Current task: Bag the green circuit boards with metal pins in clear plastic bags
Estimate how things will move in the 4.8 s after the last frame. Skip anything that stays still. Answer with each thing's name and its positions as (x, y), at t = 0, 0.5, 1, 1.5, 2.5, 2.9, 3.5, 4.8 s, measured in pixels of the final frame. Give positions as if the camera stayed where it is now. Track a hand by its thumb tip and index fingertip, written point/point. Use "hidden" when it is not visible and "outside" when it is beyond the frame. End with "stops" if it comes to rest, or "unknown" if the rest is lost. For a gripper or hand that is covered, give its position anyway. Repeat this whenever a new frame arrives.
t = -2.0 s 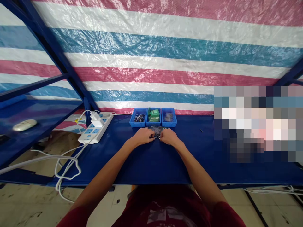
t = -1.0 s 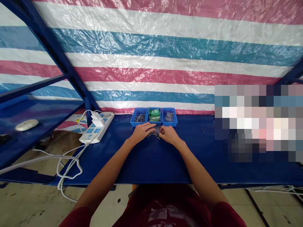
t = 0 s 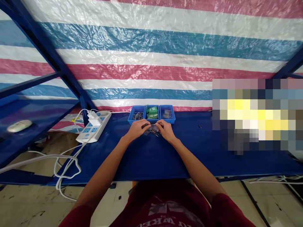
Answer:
thin metal pin: (153, 124) (154, 124) (153, 124) (154, 123) (154, 123) (157, 123) (155, 123) (142, 121)
left hand: (151, 125)/(150, 127) (151, 124)/(151, 125) (150, 123)/(150, 124) (151, 124)/(151, 124) (152, 122)/(151, 122) (145, 116)/(143, 118) (152, 124)/(150, 122) (143, 117)/(144, 119)
right hand: (156, 124)/(156, 126) (157, 123)/(156, 126) (156, 124)/(155, 125) (157, 122)/(156, 125) (156, 122)/(155, 127) (160, 120)/(157, 126) (158, 122)/(156, 123) (156, 138)/(158, 138)

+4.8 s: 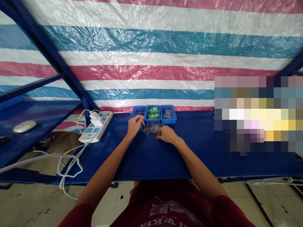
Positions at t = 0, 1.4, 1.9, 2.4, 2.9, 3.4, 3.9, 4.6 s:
thin metal pin: (155, 133) (153, 123) (153, 124) (154, 124) (154, 123) (154, 124) (155, 121) (153, 124)
left hand: (144, 117)/(145, 119) (152, 124)/(151, 128) (152, 124)/(151, 126) (152, 125)/(151, 126) (152, 124)/(151, 124) (152, 124)/(151, 123) (152, 124)/(153, 121) (152, 123)/(150, 125)
right hand: (158, 138)/(159, 138) (157, 124)/(157, 124) (156, 124)/(155, 127) (156, 124)/(156, 128) (156, 124)/(155, 127) (155, 125)/(154, 128) (158, 122)/(154, 124) (155, 126)/(154, 126)

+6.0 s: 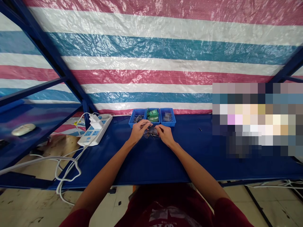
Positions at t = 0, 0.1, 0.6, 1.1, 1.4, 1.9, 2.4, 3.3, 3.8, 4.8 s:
thin metal pin: (154, 125) (155, 125) (152, 128) (154, 126) (153, 127) (155, 125) (152, 128) (143, 120) hidden hidden
left hand: (150, 124)/(152, 123) (151, 126)/(153, 125) (152, 126)/(152, 122) (152, 127)/(151, 128) (151, 125)/(150, 127) (152, 126)/(153, 126) (150, 125)/(152, 123) (144, 119)/(146, 118) (150, 128)/(153, 129) (150, 129)/(152, 129)
right hand: (157, 127)/(155, 131) (158, 125)/(155, 129) (154, 129)/(152, 130) (157, 126)/(156, 130) (155, 128)/(154, 131) (160, 124)/(157, 126) (155, 128)/(154, 131) (155, 139)/(155, 139) (156, 137)/(157, 137) (157, 141)/(155, 139)

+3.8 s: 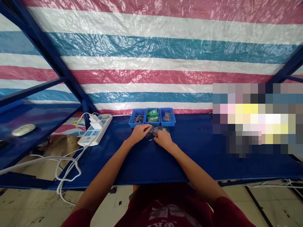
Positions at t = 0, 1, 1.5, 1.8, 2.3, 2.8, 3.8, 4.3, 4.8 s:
thin metal pin: hidden hidden (154, 130) (154, 127) (154, 127) (153, 124) stops
right hand: (156, 137)/(156, 137) (157, 141)/(155, 139) (156, 135)/(154, 132) (157, 131)/(155, 130) (156, 128)/(154, 127) (155, 124)/(154, 125) stops

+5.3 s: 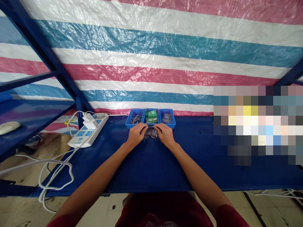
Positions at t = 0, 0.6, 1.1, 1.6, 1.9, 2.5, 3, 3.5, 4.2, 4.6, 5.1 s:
thin metal pin: (151, 127) (152, 127) (151, 127) (152, 128) (153, 126) (151, 129) (152, 128) (152, 128) (149, 131) (144, 127) (139, 120)
left hand: (147, 128)/(149, 129) (148, 129)/(149, 129) (147, 129)/(149, 129) (150, 128)/(149, 128) (149, 129)/(151, 126) (149, 128)/(149, 125) (150, 130)/(150, 127) (147, 125)/(146, 124) (149, 128)/(149, 126) (145, 123)/(143, 130) (138, 118)/(140, 119)
right hand: (156, 127)/(152, 126) (157, 127)/(153, 127) (155, 128)/(152, 127) (153, 129)/(151, 130) (157, 126)/(154, 127) (153, 130)/(151, 131) (155, 128)/(153, 131) (158, 125)/(155, 129) (151, 132)/(150, 132) (155, 127)/(153, 126) (153, 132)/(152, 132)

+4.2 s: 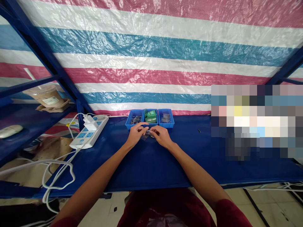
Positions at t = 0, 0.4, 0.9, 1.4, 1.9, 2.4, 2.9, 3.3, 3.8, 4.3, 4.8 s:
thin metal pin: (149, 131) (144, 127) (138, 121) hidden hidden hidden hidden hidden hidden hidden hidden
left hand: (149, 128)/(149, 126) (145, 123)/(142, 130) (138, 118)/(140, 120) (144, 126)/(146, 128) (145, 127)/(147, 128) (146, 127)/(147, 129) (145, 127)/(147, 129) (146, 127)/(147, 129) (149, 130)/(149, 128) stops
right hand: (150, 131)/(149, 132) (154, 127)/(152, 126) (153, 132)/(151, 132) (150, 134)/(149, 135) (150, 135)/(148, 132) (150, 133)/(149, 134) (149, 135)/(147, 133) (149, 133)/(147, 134) (155, 126)/(152, 127) (153, 129)/(150, 128) (151, 131)/(149, 131)

